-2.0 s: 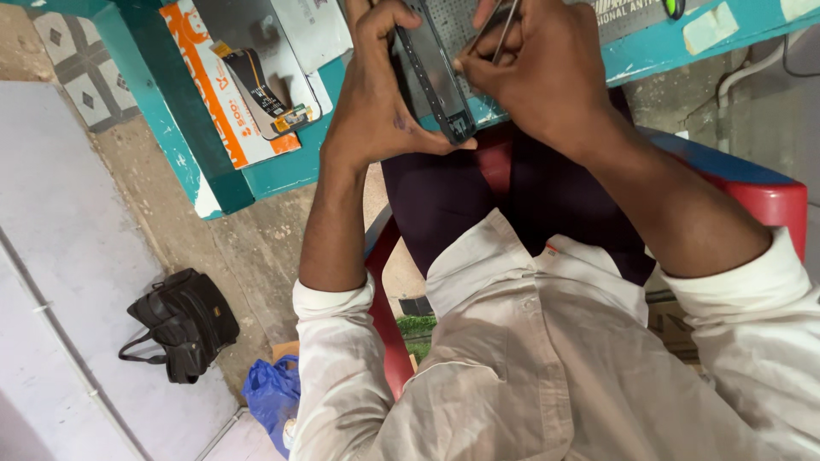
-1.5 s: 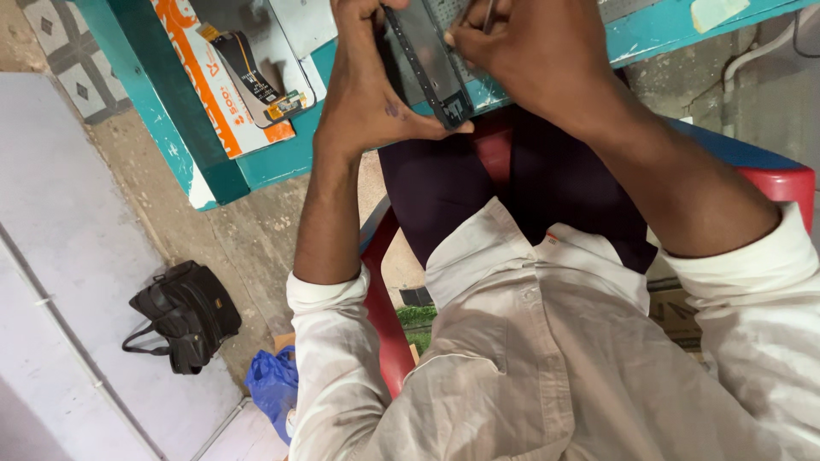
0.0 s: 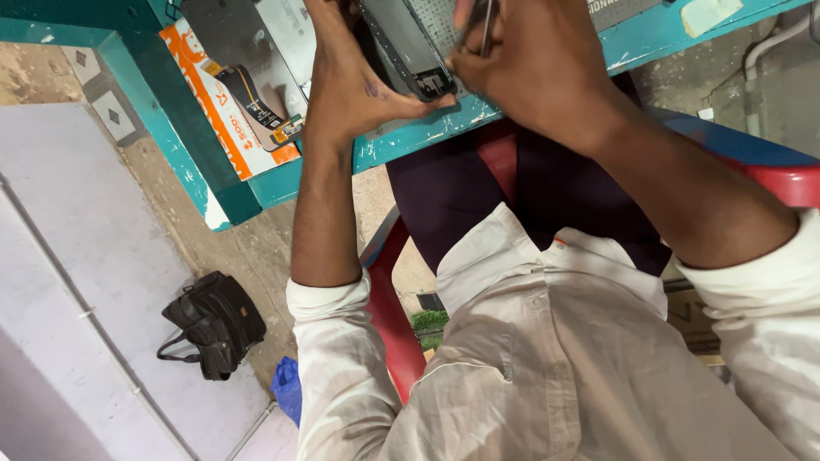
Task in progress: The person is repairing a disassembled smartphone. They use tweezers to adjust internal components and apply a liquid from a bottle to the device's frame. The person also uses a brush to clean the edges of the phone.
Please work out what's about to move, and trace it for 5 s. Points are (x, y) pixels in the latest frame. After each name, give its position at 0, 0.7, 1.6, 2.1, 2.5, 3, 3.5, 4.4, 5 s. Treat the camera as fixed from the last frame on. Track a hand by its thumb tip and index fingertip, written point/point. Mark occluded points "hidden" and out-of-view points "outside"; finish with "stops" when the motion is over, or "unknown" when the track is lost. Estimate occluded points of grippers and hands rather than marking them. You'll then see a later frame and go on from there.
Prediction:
black smartphone frame: (397, 26) (393, 33) (404, 20) (388, 19) (390, 16) (397, 7) (384, 6) (376, 78) (361, 82)
metal tweezers: (484, 20) (488, 35) outside (536, 0) (541, 111) (589, 83) (547, 87) (641, 12) (626, 13)
left hand: (444, 106)/outside (445, 107)/outside (469, 113)/outside (470, 111)/outside (473, 108)/outside (473, 87)/(401, 21) (450, 61)/(366, 39) (438, 123)/(336, 132) (422, 123)/(292, 101)
right hand: (455, 53)/(471, 26) (457, 62)/(472, 39) (478, 71)/(491, 25) (505, 35)/outside (564, 56)/(541, 38) (543, 64)/(538, 35) (488, 73)/(491, 51) (555, 23)/(553, 11) (526, 30)/(538, 9)

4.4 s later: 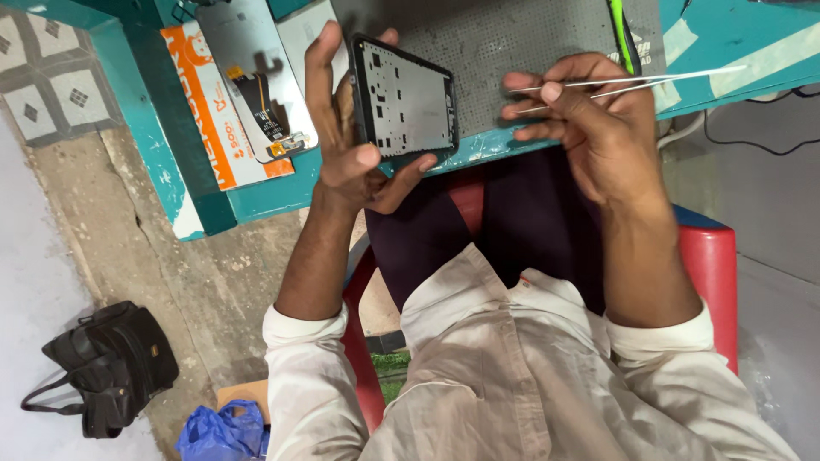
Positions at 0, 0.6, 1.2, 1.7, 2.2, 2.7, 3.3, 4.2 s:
black smartphone frame: (405, 102) (386, 104) (387, 116) (372, 127) (364, 134) (361, 137) (354, 134) (350, 126)
metal tweezers: (628, 85) (627, 81) (517, 41) hidden hidden hidden hidden hidden
dark liquid bottle: hidden hidden hidden (571, 29) (556, 41) (555, 41) (548, 46) (551, 50)
left hand: (444, 152)/(374, 142) (426, 151)/(328, 109) (437, 155)/(344, 119) (414, 179)/(283, 137) (406, 190)/(275, 146) (410, 188)/(273, 148) (403, 183)/(262, 153) (405, 167)/(270, 145)
right hand: (549, 84)/(548, 75) (533, 84)/(544, 70) unknown

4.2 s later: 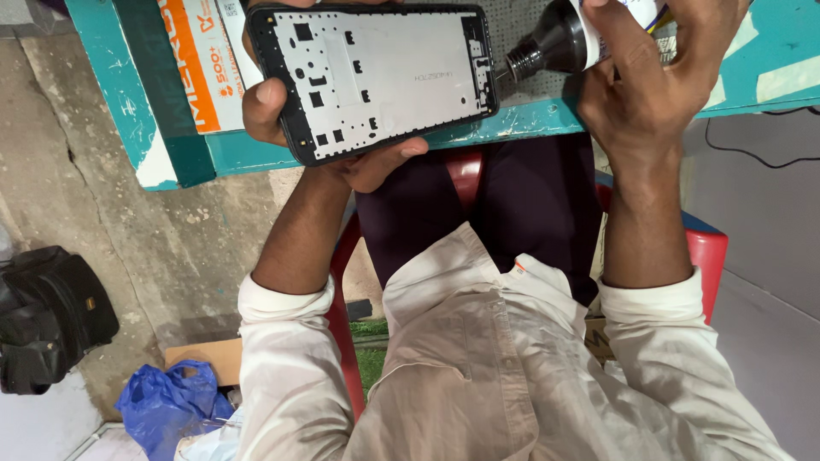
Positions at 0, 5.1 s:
black smartphone frame: (377, 78) (439, 40)
left hand: (427, 136)/(280, 88) (458, 108)/(387, 7)

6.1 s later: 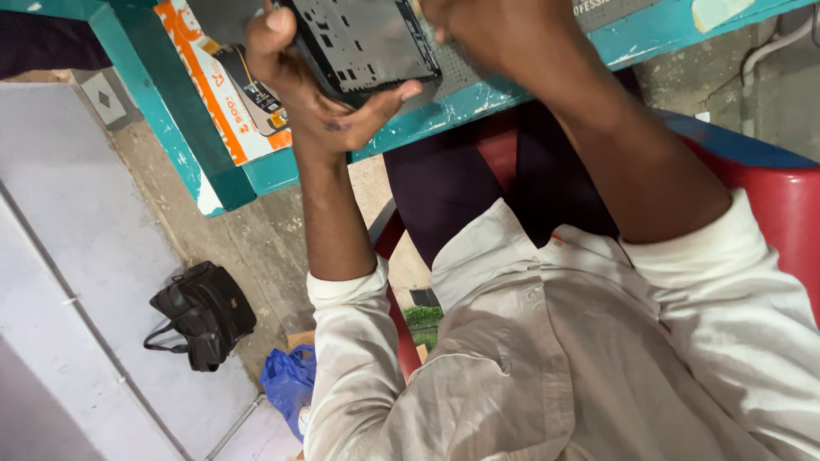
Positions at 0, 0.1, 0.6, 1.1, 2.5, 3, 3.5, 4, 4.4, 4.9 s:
black smartphone frame: (360, 35) (362, 37) (369, 36) (370, 38) (366, 47) (355, 45) (360, 55) (370, 73) (373, 88) (379, 88)
metal tweezers: hidden (460, 6) (476, 15) (477, 17) (487, 40) (468, 46) (459, 36) (463, 41) (454, 28) (470, 25)
left hand: (423, 87)/(290, 30) (426, 89)/(292, 31) (429, 87)/(297, 30) (428, 86)/(291, 35) (421, 84)/(289, 43) (412, 84)/(295, 36) (423, 97)/(308, 73) (423, 114)/(338, 79) (425, 126)/(342, 60) (443, 124)/(348, 126)

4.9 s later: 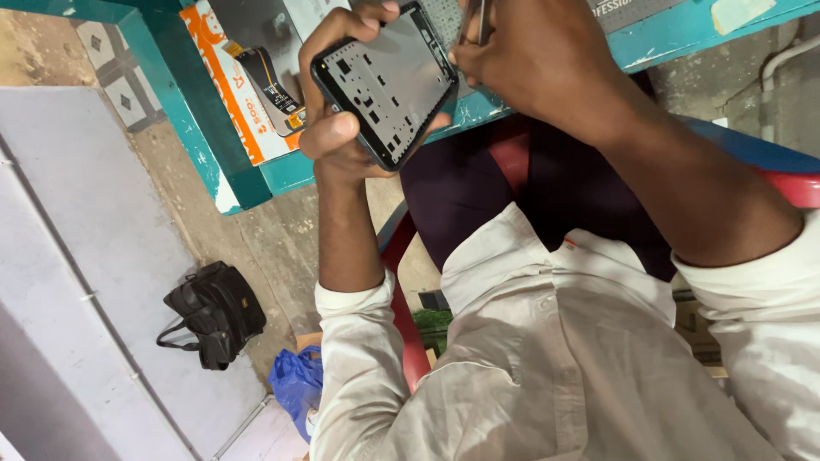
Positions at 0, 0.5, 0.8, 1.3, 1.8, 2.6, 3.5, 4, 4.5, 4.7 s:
black smartphone frame: (387, 85) (370, 43) (368, 41) (363, 30) (357, 26) (352, 23) (356, 14) (361, 23) (359, 28) (351, 24)
metal tweezers: (479, 20) (469, 3) hidden hidden hidden outside outside outside outside outside
left hand: (452, 121)/(355, 122) (435, 88)/(304, 45) (438, 94)/(309, 46) (432, 85)/(298, 37) (438, 78)/(288, 28) (433, 87)/(289, 13) (440, 82)/(298, 1) (440, 97)/outside (438, 105)/(325, 17) (436, 100)/(313, 3)
right hand: (455, 48)/(477, 43) (442, 18)/(457, 40) (443, 11)/(435, 15) outside outside outside outside outside outside outside

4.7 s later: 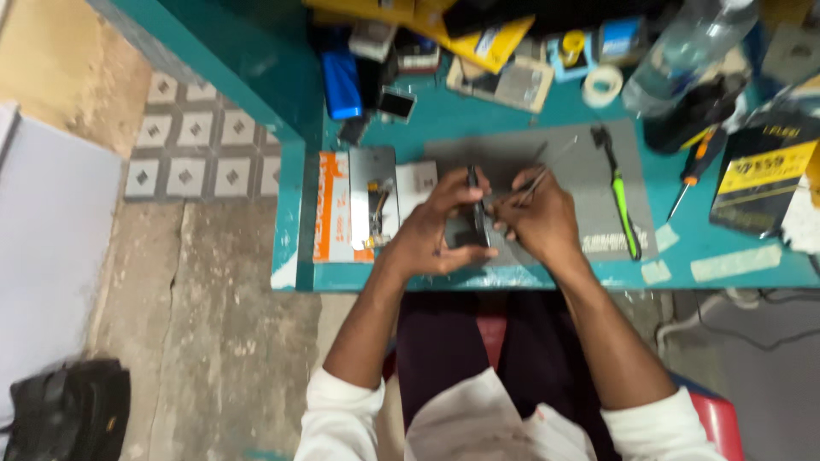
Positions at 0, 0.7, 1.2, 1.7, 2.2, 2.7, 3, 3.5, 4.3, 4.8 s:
black smartphone frame: (477, 205) (475, 209) (478, 207) (482, 206) (481, 205) (435, 193) (414, 200) (426, 201) (426, 205) (422, 207)
metal tweezers: (538, 177) (535, 183) (530, 211) (551, 192) (580, 178) (574, 153) (560, 176) stops
green and black brush: (618, 191) (618, 191) (618, 191) (618, 191) (618, 191) (613, 168) (633, 181) (535, 233) (490, 293) (503, 294)
left hand: (492, 259)/(479, 190) (492, 262)/(477, 196) (493, 261)/(477, 192) (497, 257)/(479, 190) (496, 258)/(480, 190) (462, 246)/(385, 176) (426, 247)/(346, 159) (384, 205)/(440, 168) (393, 224)/(443, 189) (401, 233)/(440, 188)
right hand: (494, 206)/(516, 187) (492, 214)/(517, 196) (498, 220)/(521, 203) (502, 226)/(523, 208) (533, 212)/(547, 175) (595, 173)/(624, 160) (621, 177)/(626, 166) (529, 238)/(503, 221) (494, 293)/(462, 271) (506, 291)/(479, 268)

